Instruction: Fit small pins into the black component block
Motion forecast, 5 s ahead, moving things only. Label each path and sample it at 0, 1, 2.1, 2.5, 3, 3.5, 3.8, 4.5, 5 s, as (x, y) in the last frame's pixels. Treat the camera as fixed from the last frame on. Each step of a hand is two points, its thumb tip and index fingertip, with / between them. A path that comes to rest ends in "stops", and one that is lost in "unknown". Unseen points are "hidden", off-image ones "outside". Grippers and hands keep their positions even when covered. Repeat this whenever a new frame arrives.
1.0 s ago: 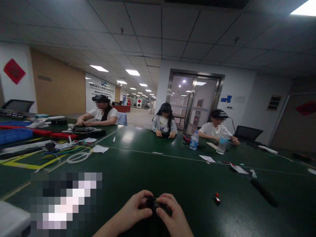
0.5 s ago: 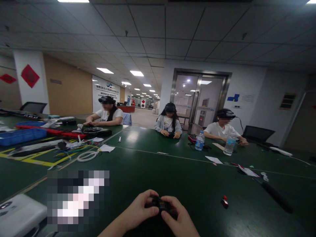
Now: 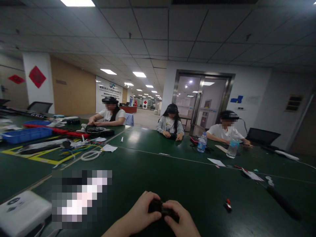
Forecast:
left hand: (158, 217)/(160, 202) (156, 216)/(165, 202) (155, 212)/(162, 198) (155, 210)/(162, 199) (155, 214)/(164, 202) (156, 218)/(164, 203) (156, 218)/(164, 203) stops

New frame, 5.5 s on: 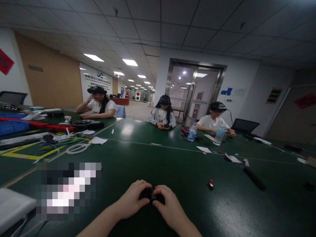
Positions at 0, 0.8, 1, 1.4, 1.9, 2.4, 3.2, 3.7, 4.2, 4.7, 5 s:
small silver metal pin: (154, 196) (155, 191) (158, 187) (167, 177) (177, 174) (184, 175) (182, 176) (179, 174) (161, 181) (153, 192) (152, 194)
right hand: (155, 203)/(152, 196) (157, 195)/(155, 189) (159, 190)/(157, 184) (168, 180)/(167, 174) (178, 175)/(179, 172) (187, 174)/(184, 175) (184, 176)/(182, 177) (181, 174)/(180, 175) (163, 183)/(162, 179) (156, 196)/(153, 192) (156, 198)/(151, 193)

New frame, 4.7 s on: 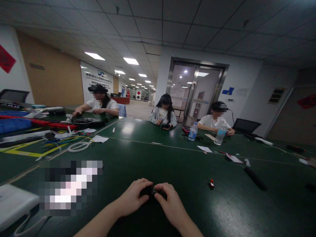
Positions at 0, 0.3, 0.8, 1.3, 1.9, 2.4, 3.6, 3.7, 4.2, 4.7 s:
left hand: (147, 199)/(155, 185) (147, 198)/(154, 185) (147, 198)/(155, 185) (148, 200)/(154, 185) (147, 198)/(154, 186) (148, 197)/(154, 187) (148, 198)/(153, 192) (148, 198)/(153, 192) (147, 199)/(153, 187) (146, 199)/(153, 186)
right hand: (157, 194)/(154, 190) (157, 197)/(152, 192) (156, 199)/(152, 191) (156, 199)/(152, 191) (157, 199)/(156, 183) (158, 198)/(155, 186) (158, 197)/(153, 189) (157, 198)/(154, 188) (157, 198)/(154, 191) (156, 199)/(153, 192)

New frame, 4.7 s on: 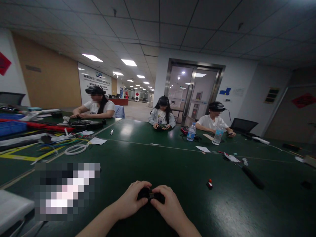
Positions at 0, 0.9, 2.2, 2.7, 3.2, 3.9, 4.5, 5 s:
small silver metal pin: (152, 196) (152, 195) (174, 175) (182, 176) (181, 177) stops
right hand: (154, 201)/(152, 194) (154, 201)/(152, 195) (177, 176)/(176, 172) (184, 176)/(184, 174) stops

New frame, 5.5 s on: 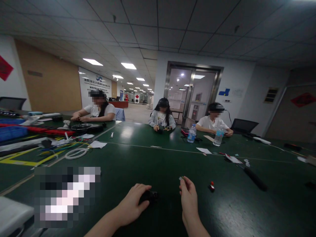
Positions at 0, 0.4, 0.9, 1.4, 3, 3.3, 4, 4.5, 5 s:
small silver metal pin: (181, 178) (180, 178) (180, 178) (180, 177) (187, 176) (188, 175) (182, 176) (172, 178) (166, 181)
right hand: (182, 178)/(183, 177) (183, 178)/(183, 177) (182, 178)/(183, 177) (182, 178)/(182, 178) (188, 178)/(189, 175) (188, 177)/(189, 175) (183, 176)/(185, 174) (174, 179)/(173, 177) (169, 182)/(168, 179)

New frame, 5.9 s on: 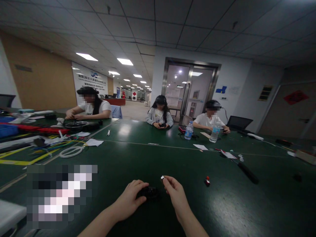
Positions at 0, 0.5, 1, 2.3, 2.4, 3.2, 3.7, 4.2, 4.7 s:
small silver metal pin: (162, 178) (151, 192) stops
right hand: (165, 178)/(162, 177) (154, 194)/(151, 189) (154, 201)/(150, 193) (153, 199)/(152, 188) (154, 199)/(152, 189) (153, 201)/(152, 189) stops

